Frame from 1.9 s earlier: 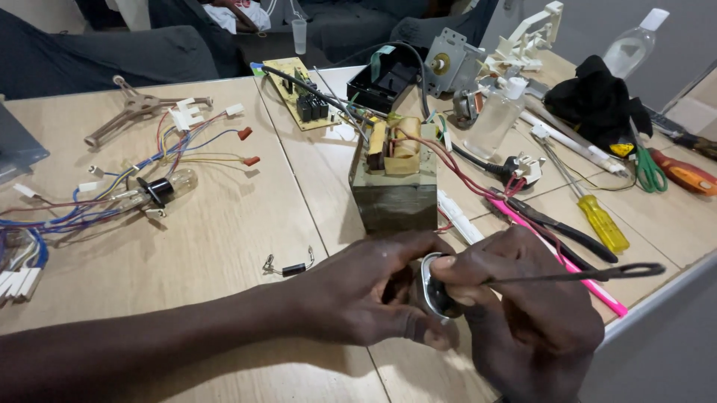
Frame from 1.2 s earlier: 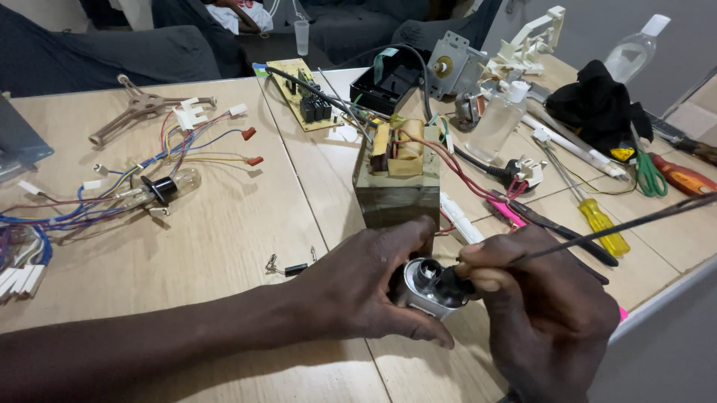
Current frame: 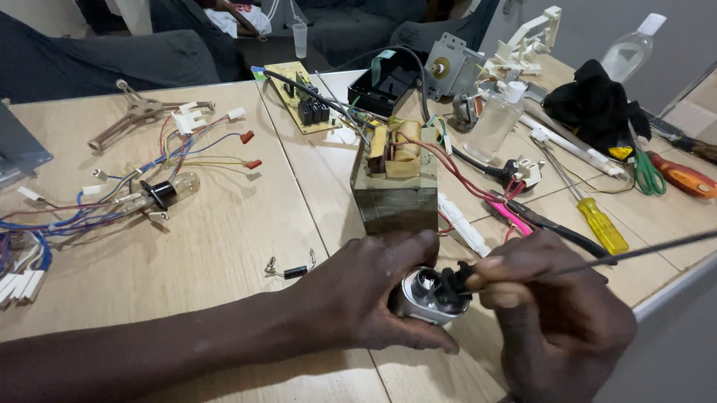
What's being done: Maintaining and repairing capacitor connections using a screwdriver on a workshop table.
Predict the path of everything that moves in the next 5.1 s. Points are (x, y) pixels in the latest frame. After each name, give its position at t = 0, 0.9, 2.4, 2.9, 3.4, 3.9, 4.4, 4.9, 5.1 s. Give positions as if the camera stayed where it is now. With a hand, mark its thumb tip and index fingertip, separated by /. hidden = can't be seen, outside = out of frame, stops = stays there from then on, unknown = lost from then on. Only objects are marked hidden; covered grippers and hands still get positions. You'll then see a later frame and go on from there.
long thin metal rod: (599, 262) (557, 210) (608, 361) (490, 384) (623, 369) (577, 390) (576, 380) (562, 368) (564, 372)
small black cloth scrap: (455, 283) (470, 287) (490, 334) (474, 329) (453, 323) (446, 323) (443, 320) (442, 315) (443, 314)
left hand: (453, 355)/(429, 272) (453, 359)/(430, 276) (461, 382)/(423, 266) (455, 349)/(431, 264) (442, 313)/(441, 272) (452, 340)/(443, 272) (442, 347)/(469, 279) (420, 338)/(469, 275) (420, 339)/(470, 273)
right hand: (500, 279)/(487, 266) (530, 254)/(497, 252) (512, 314)/(508, 320) (445, 319)/(454, 311) (628, 370)/(554, 339) (515, 334)/(498, 322) (512, 324)/(550, 342) (495, 329)/(536, 340) (499, 328)/(539, 344)

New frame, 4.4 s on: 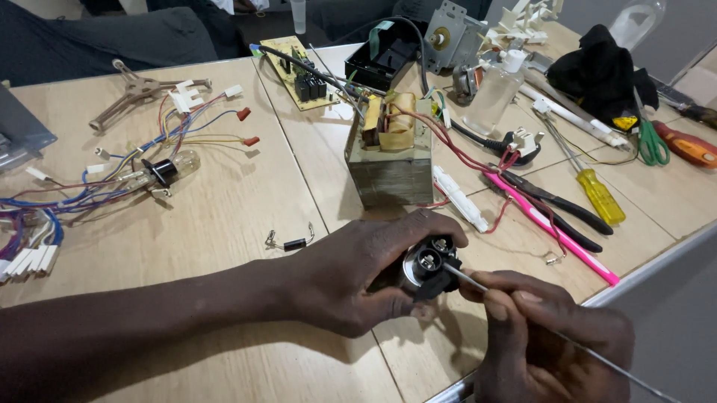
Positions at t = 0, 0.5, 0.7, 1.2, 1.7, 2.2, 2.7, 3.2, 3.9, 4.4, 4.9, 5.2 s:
long thin metal rod: (560, 335) (549, 326) (551, 329) (540, 336) (557, 330) (576, 319) (571, 300) (573, 281) (584, 275) (576, 288) (587, 283) (613, 301)
small black cloth scrap: (436, 283) (435, 280) (436, 279) (435, 279) (436, 286) (437, 284) (439, 282) (441, 283) (444, 290) (443, 292) (449, 294) (452, 296)
left hand: (433, 307)/(461, 244) (414, 301)/(462, 241) (414, 303)/(463, 240) (426, 300)/(460, 245) (432, 307)/(460, 246) (417, 300)/(462, 243) (422, 297)/(459, 237) (422, 297)/(462, 235) (417, 298)/(462, 240) (418, 300)/(463, 241) (419, 302)/(460, 239) (441, 302)/(462, 240)
right hand: (502, 285)/(537, 301) (486, 292)/(525, 300) (490, 291)/(528, 305) (469, 272)/(467, 290) (491, 290)/(522, 320) (477, 276)/(507, 283) (492, 256)/(514, 275) (501, 248)/(518, 263) (526, 250)/(542, 264) (500, 258)/(522, 266) (542, 250)/(546, 264) (603, 279)/(601, 286)

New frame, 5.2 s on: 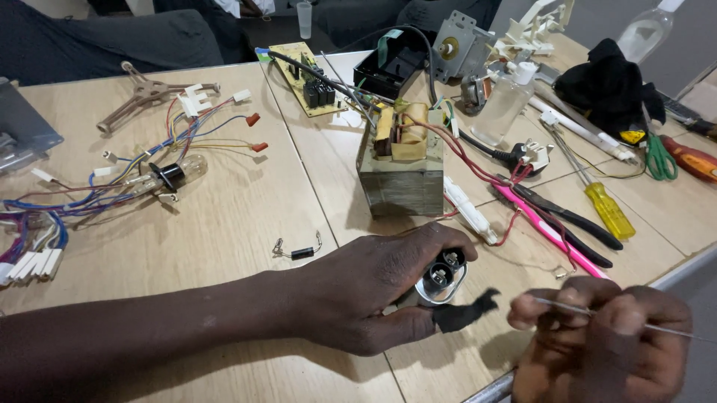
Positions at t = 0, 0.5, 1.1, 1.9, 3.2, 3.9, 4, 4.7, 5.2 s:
long thin metal rod: (627, 322) (605, 339) (585, 304) (589, 302) (536, 358) (530, 348) (533, 347) (555, 317) (573, 322)
small black cloth scrap: (463, 313) (467, 303) (463, 290) (465, 295) (435, 306) (450, 287) (448, 288) (420, 323) (445, 291)
left hand: (452, 320)/(473, 256) (443, 321)/(475, 258) (449, 310)/(469, 261) (444, 307)/(467, 258) (444, 327)/(443, 251) (435, 313)/(419, 260) (435, 309)/(422, 265) (437, 314)/(434, 267) (439, 315)/(424, 265)
right hand: (617, 300)/(615, 306) (560, 298)/(582, 305) (512, 276)/(523, 278) (509, 282)/(518, 285) (485, 310)/(490, 314) (479, 293)/(488, 304) (484, 298)/(497, 297) (474, 308)/(489, 311) (500, 291)/(521, 290)

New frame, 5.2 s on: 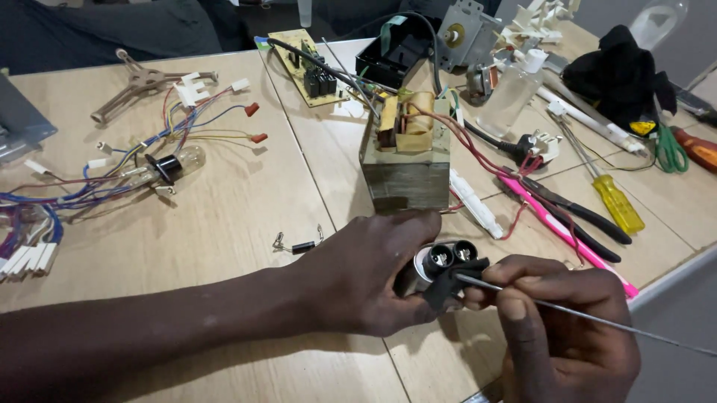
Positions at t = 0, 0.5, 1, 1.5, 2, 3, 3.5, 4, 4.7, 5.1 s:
silver oval capacitor: (440, 263) (453, 262) (455, 263) (456, 270) (451, 262) (453, 259) (455, 259) (454, 260) (446, 266) (450, 269)
long thin metal rod: (585, 317) (616, 335) (591, 362) (601, 356) (546, 350) (564, 319) (568, 348) (514, 329) (551, 359) (546, 355)
small black cloth scrap: (450, 284) (471, 280) (459, 287) (452, 323) (452, 323) (463, 285) stops
left hand: (445, 308)/(430, 258) (451, 278)/(453, 244) (465, 326)/(458, 248) (461, 302)/(459, 250) (455, 296)/(457, 235) (448, 289)/(458, 246) (458, 287)/(459, 246) (462, 292)/(454, 250) (454, 322)/(441, 254) (461, 320)/(484, 252)
right hand: (509, 284)/(530, 283) (563, 310)/(581, 301) (515, 305)/(543, 310) (546, 307)/(576, 315) (493, 338)/(489, 310) (573, 305)/(524, 270) (530, 311)/(518, 302) (496, 360)/(498, 308) (498, 283)/(504, 314) (501, 295)/(507, 323)

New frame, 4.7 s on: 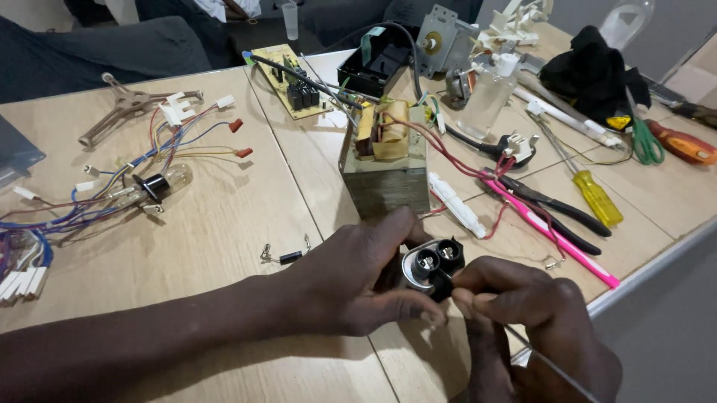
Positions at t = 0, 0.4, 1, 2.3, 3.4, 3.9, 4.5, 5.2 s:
long thin metal rod: (527, 347) (525, 345) (556, 323) (558, 279) (549, 283) (567, 280) (550, 311) (522, 352)
small black cloth scrap: (444, 281) (449, 283) (453, 272) (458, 280) (462, 260) (453, 277) (430, 301) (424, 298)
left hand: (437, 318)/(424, 254) (442, 315)/(463, 249) (444, 296)/(459, 243) (444, 305)/(465, 247) (443, 311)/(463, 244) (440, 309)/(463, 252) (438, 337)/(455, 250) (433, 321)/(454, 247)
right hand: (475, 278)/(482, 308) (481, 290)/(488, 316) (499, 284)/(513, 311) (497, 266)/(517, 270) (501, 282)/(505, 285) (503, 269)/(520, 276) (468, 289)/(498, 294) (459, 301)/(491, 316)

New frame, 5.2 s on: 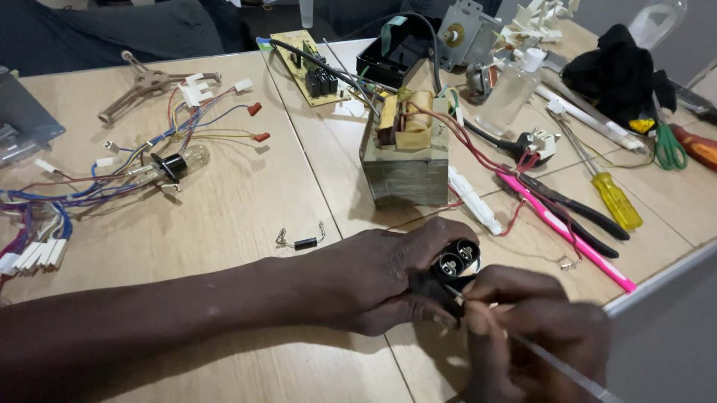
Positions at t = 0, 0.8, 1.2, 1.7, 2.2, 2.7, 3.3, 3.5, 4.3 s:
silver oval capacitor: (455, 264) (451, 273) (452, 272) (449, 275) stops
long thin metal rod: (538, 351) (591, 266) (617, 278) (642, 293) (625, 267) (619, 265) (584, 317) (616, 284) (580, 342)
small black cloth scrap: (437, 292) (492, 273) (493, 271) (497, 281) (499, 287) (492, 290) (453, 318) (476, 305) (468, 300)
left hand: (445, 316)/(470, 242) (447, 323)/(478, 249) (445, 326)/(477, 251) (449, 315)/(476, 261) (451, 317)/(475, 264) (448, 316)/(475, 265) (444, 328)/(466, 266) (447, 336)/(470, 263) (440, 342)/(456, 264)
right hand: (474, 297)/(507, 314) (511, 255)/(532, 256) (520, 260)/(541, 262) (532, 265)/(554, 271) (537, 264)/(558, 263) (532, 264)/(551, 264) (492, 303)/(520, 306) (524, 274)/(551, 280) (516, 294)/(546, 311)

